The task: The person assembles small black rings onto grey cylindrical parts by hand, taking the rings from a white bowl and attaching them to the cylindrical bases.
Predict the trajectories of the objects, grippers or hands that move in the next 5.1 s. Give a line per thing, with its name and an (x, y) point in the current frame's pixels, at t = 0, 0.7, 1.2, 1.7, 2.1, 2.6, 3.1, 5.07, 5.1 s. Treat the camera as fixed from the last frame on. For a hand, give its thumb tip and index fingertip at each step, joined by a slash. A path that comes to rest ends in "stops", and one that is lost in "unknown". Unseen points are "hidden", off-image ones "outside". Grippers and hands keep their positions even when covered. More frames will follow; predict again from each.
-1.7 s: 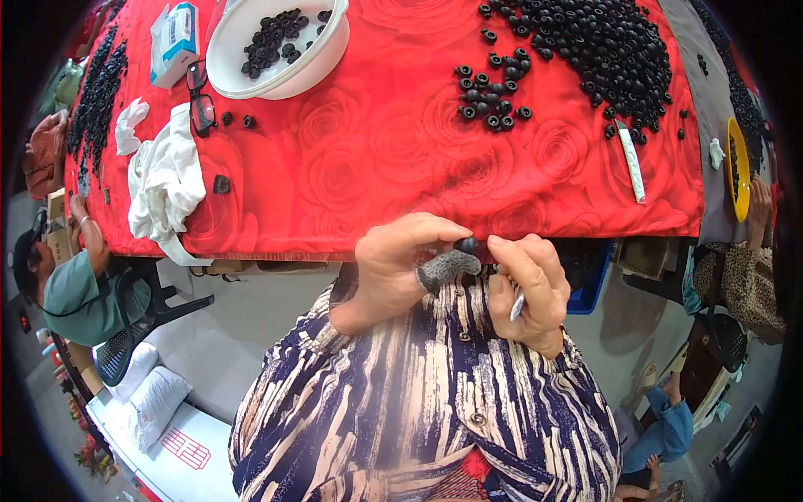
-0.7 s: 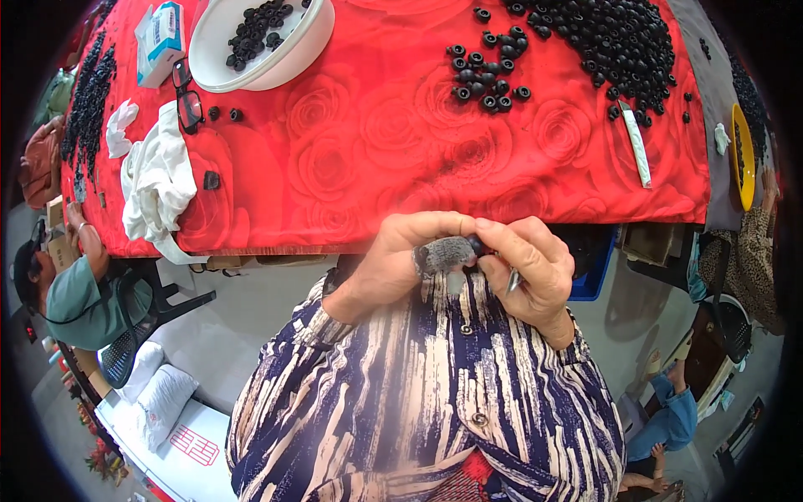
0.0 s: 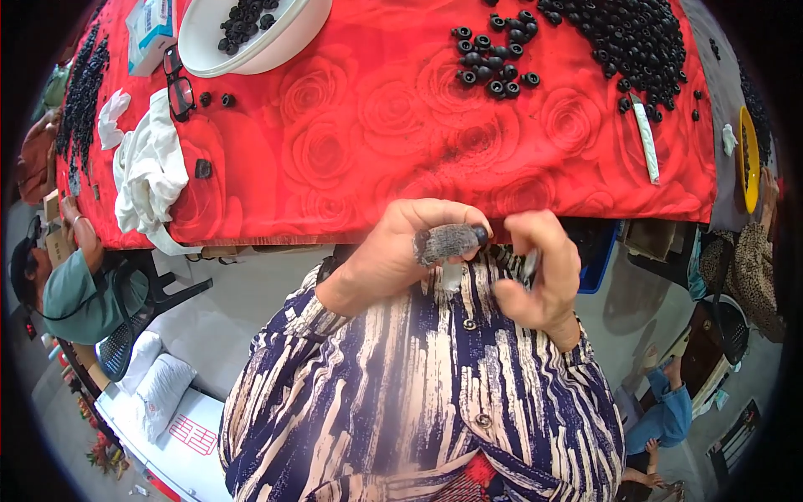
small black plastic ring: (479, 235) (481, 255) (482, 258) (483, 256) (483, 245) (488, 224) (492, 203) (471, 231) (470, 232)
small metal trimming blade: (529, 264) (494, 242) (494, 249) (495, 244) (508, 265) (503, 254) (535, 215) (488, 222) (487, 223)
left hand: (464, 234)/(484, 226) (466, 252)/(483, 243) (468, 258)/(487, 250) (469, 255)/(489, 246) (468, 240)/(484, 237) (465, 229)/(485, 227) (481, 218)/(489, 197) (455, 241)/(476, 224) (453, 242)/(474, 225)
right hand: (494, 274)/(510, 227) (498, 249)/(496, 234) (496, 257)/(497, 241) (496, 254)/(498, 236) (501, 275)/(505, 252) (486, 241)/(487, 222) (496, 212)/(496, 191) (487, 230)/(484, 212) (487, 230)/(484, 213)

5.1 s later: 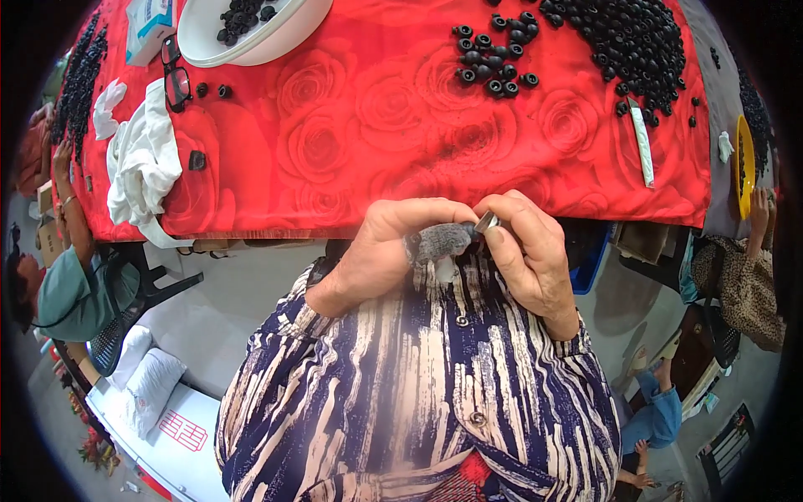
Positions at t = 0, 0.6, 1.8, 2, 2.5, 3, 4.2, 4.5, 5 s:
small black plastic ring: (470, 231) (458, 218) hidden hidden hidden hidden hidden hidden hidden
small black plastic ring: (467, 75) (467, 75) (467, 75) (466, 78) (465, 161) (472, 230) stops
small metal trimming blade: (487, 222) (465, 259) (528, 223) (519, 228) (534, 213) (503, 223) (486, 216) stops
left hand: (453, 240)/(474, 223) (449, 227)/(466, 215) (385, 59)/(387, 35) (462, 90)/(462, 71) (458, 178)/(465, 151) (466, 249)/(477, 217) (456, 238)/(474, 217) stops
right hand: (487, 230)/(484, 212) (471, 265)/(467, 244) (505, 203)/(514, 194) (498, 208)/(505, 199) (521, 222)/(514, 193) (501, 233)/(499, 214) (485, 228)/(485, 209) stops

